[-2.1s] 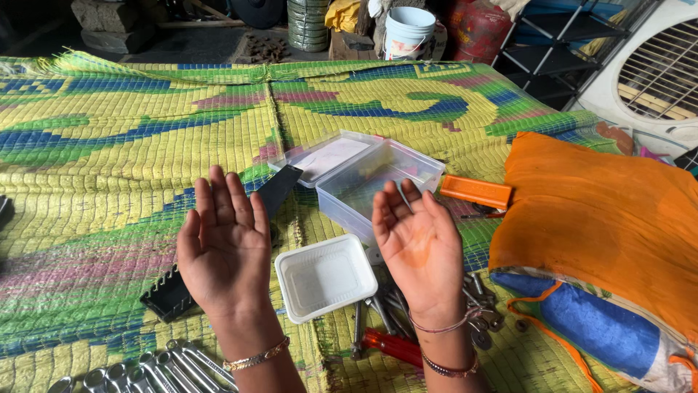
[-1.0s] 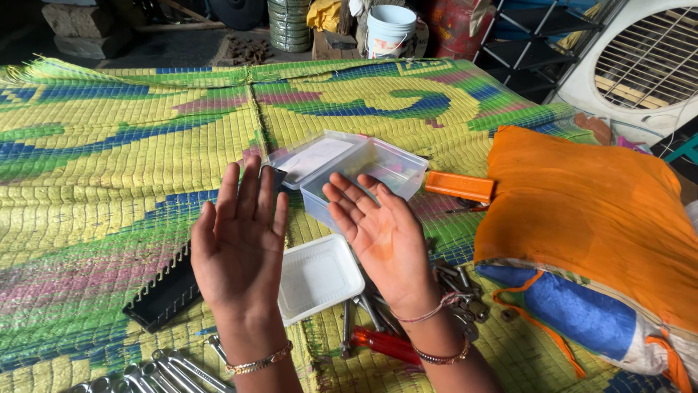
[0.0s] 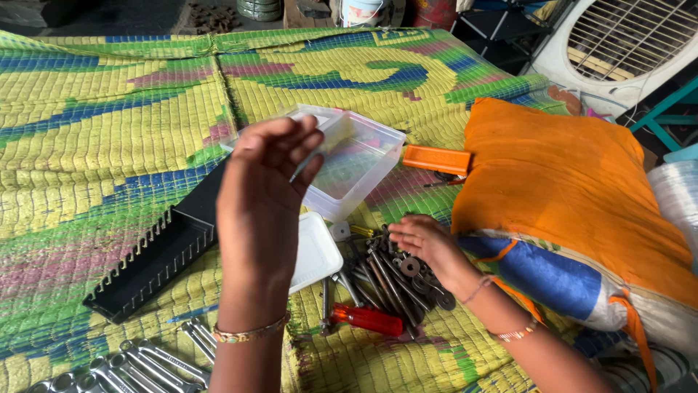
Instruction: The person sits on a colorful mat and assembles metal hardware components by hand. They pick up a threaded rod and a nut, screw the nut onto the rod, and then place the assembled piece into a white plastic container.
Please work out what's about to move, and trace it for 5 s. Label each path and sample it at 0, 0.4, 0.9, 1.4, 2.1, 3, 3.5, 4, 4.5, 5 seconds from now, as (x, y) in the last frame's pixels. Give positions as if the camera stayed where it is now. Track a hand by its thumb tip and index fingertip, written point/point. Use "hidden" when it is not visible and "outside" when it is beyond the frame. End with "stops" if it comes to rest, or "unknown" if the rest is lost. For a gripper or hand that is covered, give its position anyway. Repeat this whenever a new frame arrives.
long dark metal bolt: (378, 265) (378, 265) (378, 273) (377, 241) (378, 214) (380, 201) (381, 200) (381, 198) (380, 203) (381, 205)
left hand: (254, 142)/(288, 131) (303, 172)/(330, 170) (290, 172)/(312, 167) (340, 194)/(346, 203) (381, 203)/(383, 202) (380, 200)/(385, 193) (388, 208)/(380, 187) (382, 200)/(380, 192) (376, 197)/(379, 194) (376, 199)/(381, 191)
right hand: (412, 226)/(405, 223) (357, 248)/(370, 247) (350, 244)/(366, 248) (370, 211)/(376, 224) (383, 191)/(371, 199) (386, 187)/(376, 189) stops

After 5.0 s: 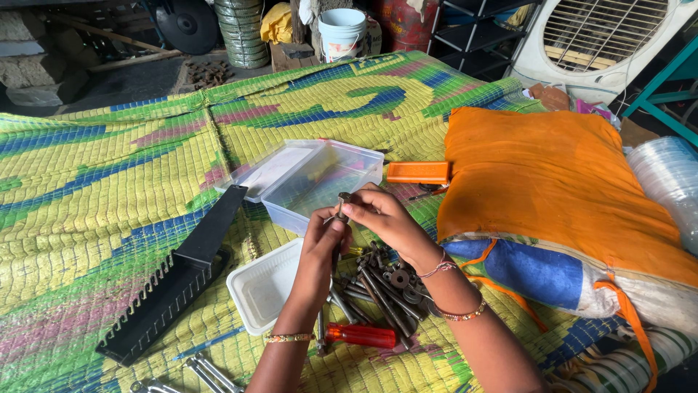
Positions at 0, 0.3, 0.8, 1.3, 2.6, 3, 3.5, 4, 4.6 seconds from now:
left hand: (338, 223)/(345, 215) (324, 220)/(347, 219) (318, 216)/(343, 213) (328, 225)/(345, 217) (325, 222)/(348, 231) (324, 218)/(347, 222) (328, 221)/(339, 222) (329, 221)/(342, 222) (331, 221)/(344, 220)

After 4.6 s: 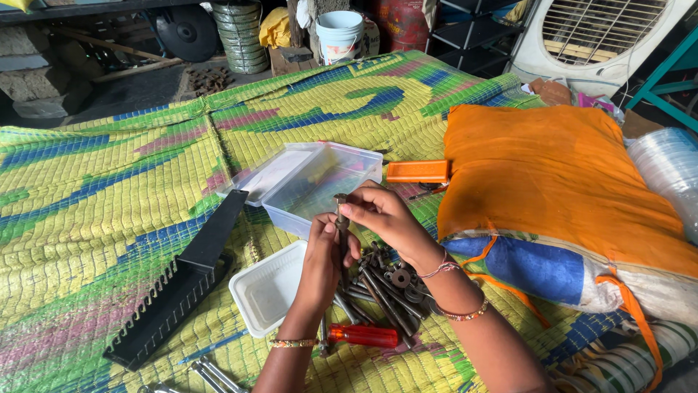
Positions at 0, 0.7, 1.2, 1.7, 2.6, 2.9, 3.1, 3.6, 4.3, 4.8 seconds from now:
left hand: (329, 224)/(343, 222) (343, 230)/(330, 206) (328, 228)/(329, 216) (331, 228)/(333, 214) (322, 227)/(335, 211) (322, 224)/(337, 212) (318, 223)/(336, 209) (316, 222)/(335, 207) (335, 227)/(335, 206) (339, 227)/(337, 215)

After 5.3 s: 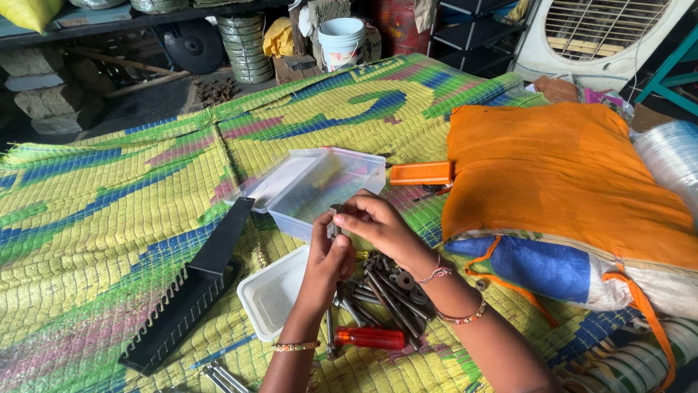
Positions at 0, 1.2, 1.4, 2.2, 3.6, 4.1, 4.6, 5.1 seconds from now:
left hand: (341, 234)/(341, 214) (326, 225)/(338, 239) (340, 238)/(339, 239) (339, 234)/(336, 241) (318, 233)/(333, 242) (319, 233)/(333, 243) (346, 235)/(337, 242) (350, 236)/(326, 214)
right hand: (340, 221)/(340, 220) (347, 208)/(348, 210) (347, 208)/(348, 209) stops

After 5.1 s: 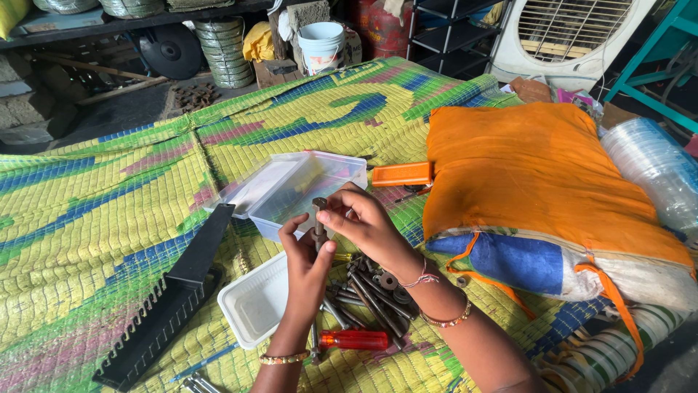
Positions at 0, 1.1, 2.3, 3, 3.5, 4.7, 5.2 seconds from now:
left hand: (330, 241)/(306, 219) (324, 245)/(309, 218) (310, 242)/(318, 207) (329, 245)/(311, 217) (323, 242)/(318, 225) (336, 238)/(320, 233) (339, 239)/(320, 237)
right hand: (323, 218)/(324, 217) (322, 218)/(323, 216) (327, 213)/(328, 193) (333, 210)/(334, 195) stops

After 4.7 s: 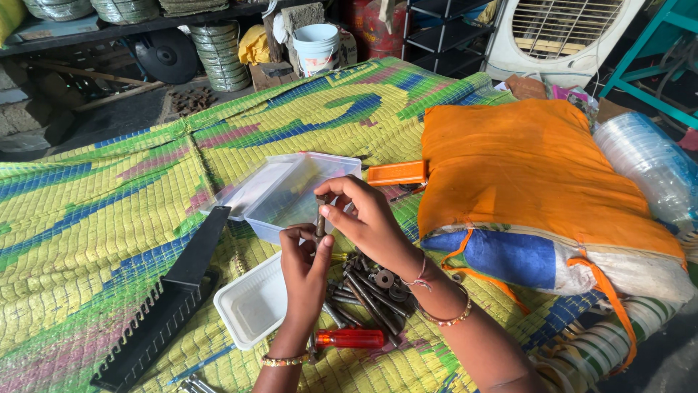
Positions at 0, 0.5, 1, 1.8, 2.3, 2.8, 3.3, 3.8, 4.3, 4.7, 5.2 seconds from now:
left hand: (327, 238)/(312, 233) (331, 238)/(312, 236) (338, 246)/(308, 234) (313, 236)/(326, 238) (312, 234)/(322, 233) (310, 234)/(316, 232) (307, 233)/(318, 231) (312, 232)/(321, 228) (312, 234)/(313, 233) (328, 237)/(311, 234) (319, 237)/(304, 221)

